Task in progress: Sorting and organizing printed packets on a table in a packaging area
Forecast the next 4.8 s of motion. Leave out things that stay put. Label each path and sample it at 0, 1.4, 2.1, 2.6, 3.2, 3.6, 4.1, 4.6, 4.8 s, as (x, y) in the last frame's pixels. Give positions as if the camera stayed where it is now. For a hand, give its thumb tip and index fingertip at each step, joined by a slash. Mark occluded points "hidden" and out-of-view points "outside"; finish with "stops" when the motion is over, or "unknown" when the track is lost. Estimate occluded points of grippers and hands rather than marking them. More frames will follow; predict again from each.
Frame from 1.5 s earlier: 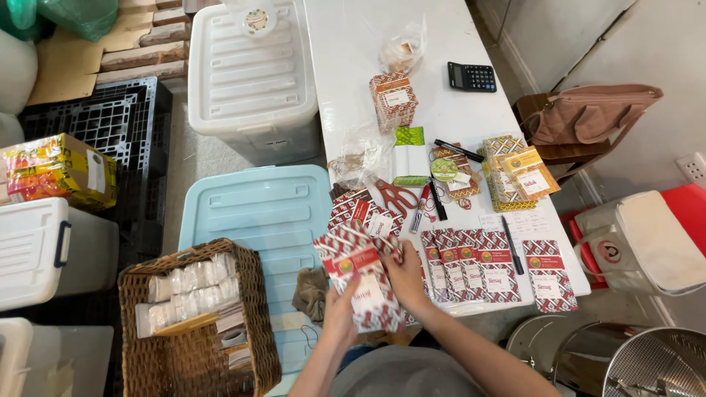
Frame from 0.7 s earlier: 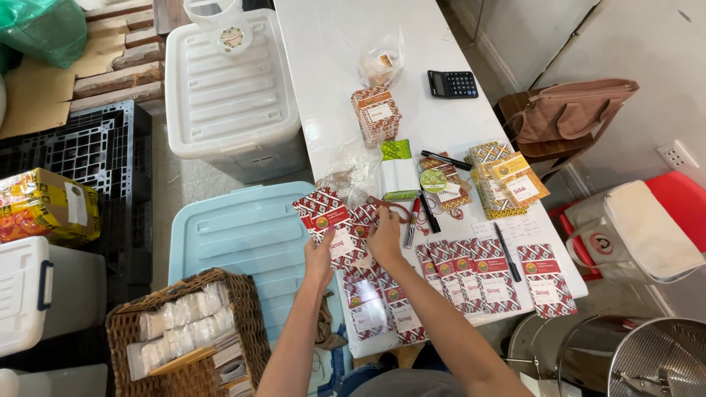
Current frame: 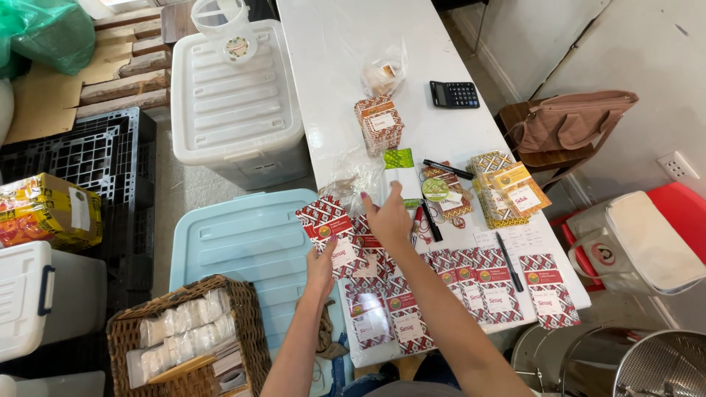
bunch of red patterned packets: (331, 235) (386, 247) (455, 298) (479, 306) (484, 304) (487, 306) (488, 306) (484, 310) (483, 310)
empty clear plastic bag: (356, 180) (446, 143) stops
left hand: (335, 236)/(334, 233) (392, 248)/(391, 248) (455, 303)/(441, 290) (474, 317)/(451, 319) (489, 323)/(477, 309) (493, 324)/(475, 302) (492, 316)/(464, 300) (490, 324)/(467, 309) (491, 324)/(468, 312)
right hand: (365, 195)/(391, 188) (400, 235)/(406, 231) (468, 278)/(485, 287) (498, 295)/(498, 285) (513, 303)/(509, 293) (515, 302)/(510, 292) (512, 304)/(513, 293) (514, 305)/(512, 293) (512, 300)/(510, 283)

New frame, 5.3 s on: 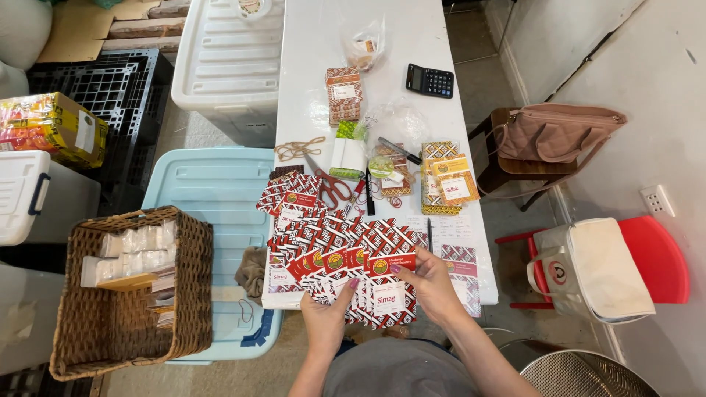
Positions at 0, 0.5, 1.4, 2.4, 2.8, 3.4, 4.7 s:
left hand: (357, 282)/(340, 269) (362, 285)/(348, 270) (350, 288)/(341, 272) (367, 290)/(353, 275) (358, 287)/(346, 273) (361, 291)/(347, 274) (340, 285)/(332, 273)
right hand: (389, 270)/(393, 255) (389, 274)/(398, 269) (392, 275)/(392, 262) (388, 272)/(388, 257) (387, 278)/(385, 270) (386, 268)/(385, 259) (393, 263)/(400, 251)

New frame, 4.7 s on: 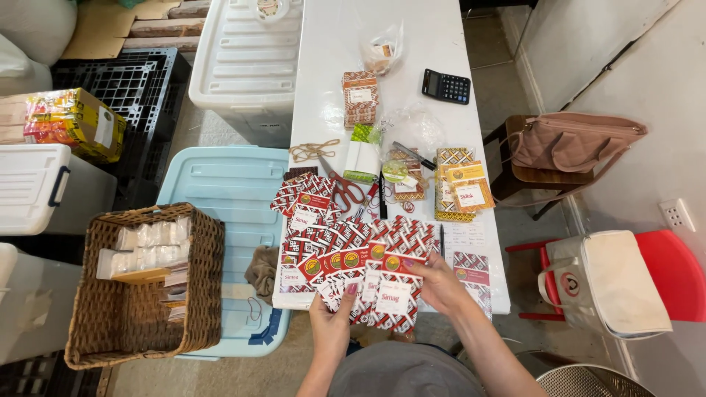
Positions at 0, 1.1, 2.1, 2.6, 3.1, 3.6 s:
bunch of red patterned packets: (368, 271) (355, 278) stops
left hand: (352, 288)/(344, 276) (327, 290)/(330, 281) (333, 287)/(334, 273) (331, 285)/(315, 297) (324, 280)/(323, 287) (324, 279)/(332, 272)
right hand: (405, 268)/(412, 257) (386, 275)/(388, 255) (389, 278)/(393, 259) (386, 282)/(393, 268) (380, 283)/(387, 272) (383, 283)/(385, 261)

